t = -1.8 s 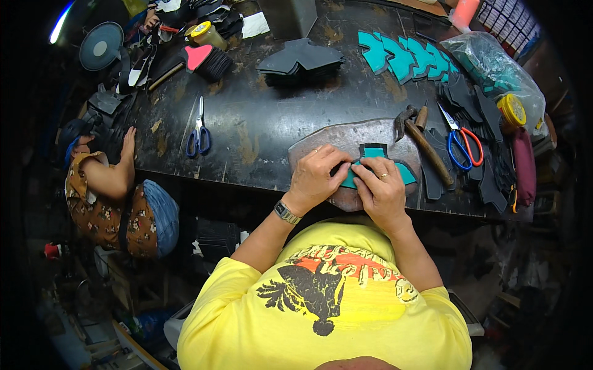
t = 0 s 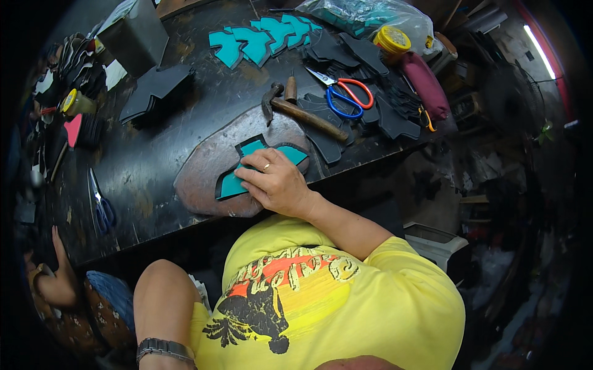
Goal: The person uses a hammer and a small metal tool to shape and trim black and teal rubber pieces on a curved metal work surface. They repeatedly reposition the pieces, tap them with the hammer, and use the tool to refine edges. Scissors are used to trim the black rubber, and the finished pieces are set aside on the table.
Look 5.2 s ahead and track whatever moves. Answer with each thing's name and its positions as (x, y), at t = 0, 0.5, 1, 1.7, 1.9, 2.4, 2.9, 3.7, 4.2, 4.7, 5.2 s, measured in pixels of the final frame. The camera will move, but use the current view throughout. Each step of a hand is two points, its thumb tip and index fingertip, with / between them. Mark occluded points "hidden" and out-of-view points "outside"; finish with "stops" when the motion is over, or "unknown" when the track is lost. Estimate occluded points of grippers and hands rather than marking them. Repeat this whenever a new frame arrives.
wooden-handled metal awl: (291, 88) (291, 88) (291, 88) (291, 88) (291, 88) (291, 88) (291, 88) (298, 85) (266, 182) (262, 186) (262, 188)
right hand: (245, 186)/(241, 173) (251, 182)/(241, 166) (253, 179)/(243, 162) (255, 185)/(239, 169) (253, 185)/(236, 169) (250, 183)/(234, 170) (249, 185)/(234, 168) (308, 81)/(297, 71) (253, 183)/(249, 171) (247, 185)/(246, 179) (246, 186)/(244, 180)

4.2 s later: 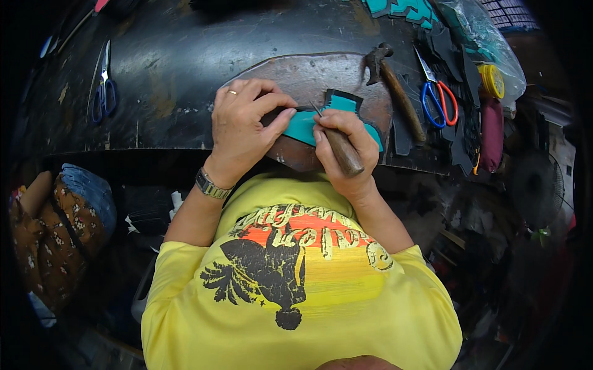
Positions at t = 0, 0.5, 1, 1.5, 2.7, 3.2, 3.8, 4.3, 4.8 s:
wooden-handled metal awl: (338, 143) (331, 145) (329, 146) (334, 142) (325, 140) (324, 143) (330, 150) (346, 159) (318, 169)
left hand: (287, 112)/(288, 105) (289, 114)/(288, 108) (285, 113)/(286, 105) (287, 114)/(288, 108) (285, 108)/(281, 102) (287, 108)/(281, 102) (287, 109)/(281, 102) (297, 124)/(290, 117) (298, 128)/(292, 121)
right hand: (317, 134)/(324, 121) (309, 132)/(315, 127) (307, 133)/(313, 127) (310, 130)/(316, 121) (299, 126)/(313, 118) (302, 128)/(311, 121) (304, 137)/(317, 125) (324, 141)/(334, 134) (305, 155)/(309, 147)

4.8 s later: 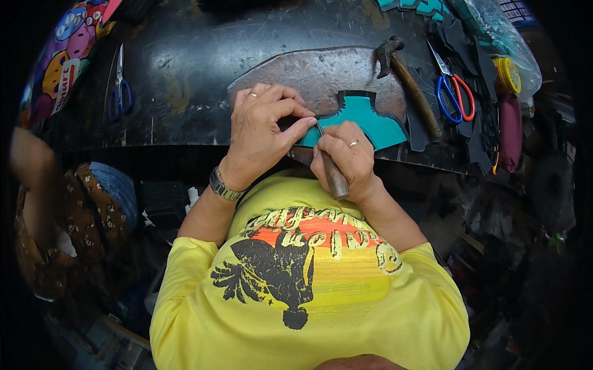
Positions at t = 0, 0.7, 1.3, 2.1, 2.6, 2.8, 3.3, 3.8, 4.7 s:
wooden-handled metal awl: (330, 165) (355, 157) (345, 157) (344, 161) (346, 160) (354, 159) (354, 156) (354, 156) (369, 151)
right hand: (318, 150)/(320, 143) (331, 142)/(336, 138) (324, 143)/(331, 137) (329, 142)/(333, 138) (329, 140)/(333, 137) (333, 143)/(338, 137) (333, 141)/(338, 137) (332, 143)/(337, 137) (339, 138)/(348, 133)

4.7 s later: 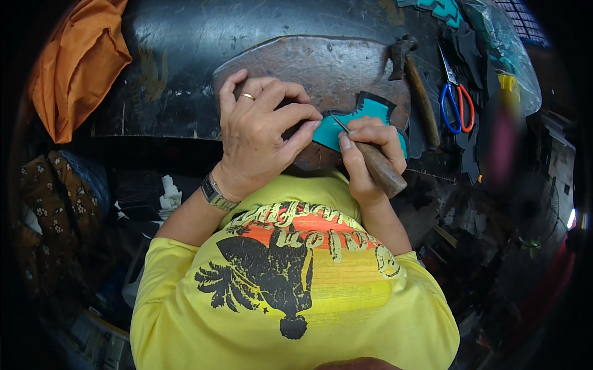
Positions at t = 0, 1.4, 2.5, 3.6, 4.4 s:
wooden-handled metal awl: (371, 157) (354, 156) (358, 157) (354, 160) (362, 158)
left hand: (309, 123)/(311, 117) (307, 130)/(308, 122) (307, 132)/(308, 125) (297, 140)/(306, 132) (292, 143)/(301, 136)
right hand: (338, 139)/(350, 135) (330, 138)/(337, 135) (331, 142)/(339, 136) (327, 144)/(333, 138) (329, 147)/(334, 139)

